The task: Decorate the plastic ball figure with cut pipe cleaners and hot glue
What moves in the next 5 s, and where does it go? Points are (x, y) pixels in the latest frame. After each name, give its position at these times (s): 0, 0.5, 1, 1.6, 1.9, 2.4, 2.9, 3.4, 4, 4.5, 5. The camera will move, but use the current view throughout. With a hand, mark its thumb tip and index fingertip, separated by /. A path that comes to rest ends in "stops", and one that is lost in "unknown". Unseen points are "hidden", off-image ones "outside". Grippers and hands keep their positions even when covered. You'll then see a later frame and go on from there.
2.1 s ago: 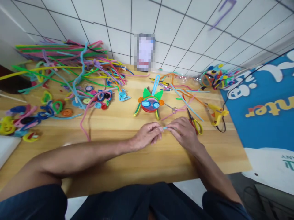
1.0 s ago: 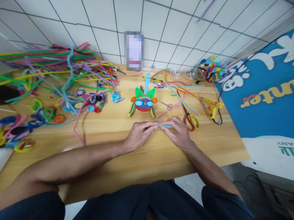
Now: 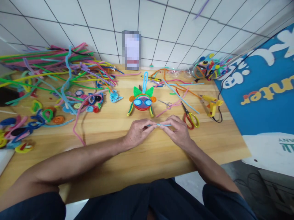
short light blue pipe cleaner: (162, 125) (162, 123) (161, 123) (158, 123) (159, 123) (158, 124) (156, 126) (161, 124) (158, 128) (161, 126) (162, 124)
left hand: (156, 126)/(157, 127) (155, 124)/(156, 127) (155, 125)/(157, 125) (157, 126)/(155, 124) (156, 125)/(155, 127) (156, 126)/(158, 127) (158, 128)/(157, 122) (155, 125)/(155, 126) (157, 130)/(153, 136) (157, 131)/(154, 130) (154, 127)/(154, 128)
right hand: (162, 124)/(160, 126) (163, 123)/(162, 122) (161, 123)/(159, 121) (163, 122)/(159, 123) (162, 123)/(159, 124) (162, 124)/(159, 126) (162, 125)/(160, 127) (165, 124)/(164, 128) (161, 127)/(161, 129) (164, 124)/(165, 127) (166, 123)/(167, 127)

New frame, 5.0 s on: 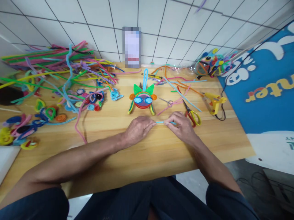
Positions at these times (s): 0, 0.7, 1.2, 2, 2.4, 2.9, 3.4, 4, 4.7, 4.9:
short light blue pipe cleaner: (162, 122) (162, 125) (161, 122) (159, 123) (162, 121) (160, 125) (161, 121) (157, 111) (149, 95) (148, 96)
left hand: (155, 125)/(155, 126) (157, 127)/(157, 127) (156, 124)/(157, 121) (157, 124)/(157, 123) (155, 123)/(155, 124) (155, 125)/(155, 125) (155, 123)/(155, 123) (145, 108)/(146, 105) (137, 95)/(137, 88) (139, 94)/(138, 89)
right hand: (167, 121)/(167, 125) (163, 124)/(163, 127) (164, 121)/(165, 123) (160, 123)/(159, 124) (164, 122)/(164, 126) (161, 124)/(161, 128) (163, 121)/(161, 121) (164, 111)/(160, 112) (156, 95)/(154, 98) (155, 96)/(153, 99)

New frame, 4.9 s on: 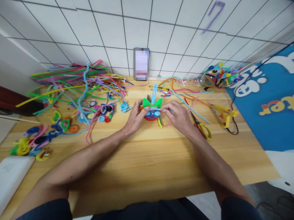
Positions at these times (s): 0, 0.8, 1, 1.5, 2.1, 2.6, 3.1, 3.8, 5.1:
short light blue pipe cleaner: (157, 109) (156, 109) (156, 109) (156, 109) (155, 109) (154, 109) (154, 109) (153, 109) (171, 138)
left hand: (148, 107)/(147, 102) (149, 107)/(148, 103) (149, 107)/(148, 103) (149, 108)/(148, 104) (150, 108)/(148, 104) (147, 107)/(149, 104) (149, 109)/(148, 104) (150, 110)/(149, 105) (169, 140)/(169, 140)
right hand: (164, 109)/(161, 111) (162, 112)/(156, 112) (162, 113)/(156, 112) (162, 113)/(156, 112) (160, 112)/(158, 113) (160, 111)/(158, 114) (159, 111)/(158, 114) (161, 113)/(159, 114) (176, 137)/(174, 142)

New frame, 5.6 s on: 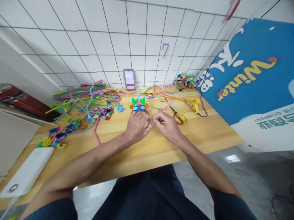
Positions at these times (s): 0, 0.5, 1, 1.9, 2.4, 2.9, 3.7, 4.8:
short light blue pipe cleaner: (152, 120) (155, 121) (164, 121) (166, 118) (168, 121) (167, 118) (175, 121) (174, 121)
red and yellow scissors: (178, 115) (178, 115) (176, 115) (180, 120) (183, 120) (179, 127) (168, 127) (168, 126)
left hand: (150, 119)/(150, 121) (152, 121)/(152, 122) (154, 119)/(154, 120) (158, 117)/(157, 120) (158, 118)/(157, 121) (157, 117)/(157, 119) (159, 119)/(159, 119) (161, 121)/(161, 120)
right hand: (154, 120)/(154, 122) (157, 122)/(155, 123) (177, 117)/(176, 116) (179, 123)/(180, 119) (178, 119)/(180, 117) (172, 127)/(175, 123) (160, 126)/(163, 124) (160, 126)/(164, 126)

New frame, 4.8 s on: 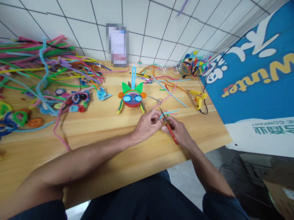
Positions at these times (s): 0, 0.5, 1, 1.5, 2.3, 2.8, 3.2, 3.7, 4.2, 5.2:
short light blue pipe cleaner: (170, 113) (168, 102) stops
red and yellow scissors: (169, 125) (172, 121) (185, 114) (191, 114) (180, 113) (164, 109) (152, 93) (148, 93) (147, 94) (145, 94)
short green pipe cleaner: (162, 90) (162, 90) (162, 90) (162, 99) (162, 119) (148, 111) (135, 94) (136, 95) stops
left hand: (162, 120)/(161, 118) (156, 114)/(159, 113) (166, 104)/(167, 107) unknown
right hand: (160, 127)/(163, 124) (163, 123)/(165, 119) (178, 116)/(177, 112) (188, 116)/(184, 117) (171, 120)/(171, 111) (150, 113)/(156, 104) (141, 92)/(147, 88) (136, 91)/(142, 88) (137, 92)/(142, 89) (138, 93)/(140, 89)

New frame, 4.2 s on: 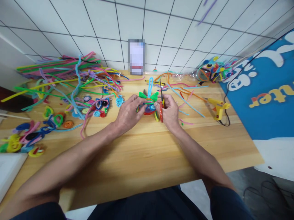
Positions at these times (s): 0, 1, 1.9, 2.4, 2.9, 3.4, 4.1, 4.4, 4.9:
red and yellow scissors: (162, 103) (160, 103) (159, 103) (163, 107) (195, 130) (213, 161) (211, 160) (208, 142) (228, 136)
short green pipe cleaner: (150, 103) (152, 103) (149, 103) (152, 105) (170, 116) (191, 126) (190, 130) (186, 126) (179, 128)
left hand: (145, 105)/(149, 102) (148, 102)/(149, 105) (145, 99)/(146, 102) (153, 106)/(153, 107) (172, 121)/(168, 126) (199, 136)/(197, 141) (196, 137)/(196, 144) (196, 133)/(190, 136) (188, 134)/(178, 131)
right hand: (153, 102)/(158, 98) (153, 102)/(156, 98) (153, 104)/(156, 98) (157, 106)/(160, 99) (177, 125)/(182, 116) (185, 149)/(188, 142) (185, 144)/(187, 145) (193, 135)/(193, 131) (200, 130)/(197, 126)

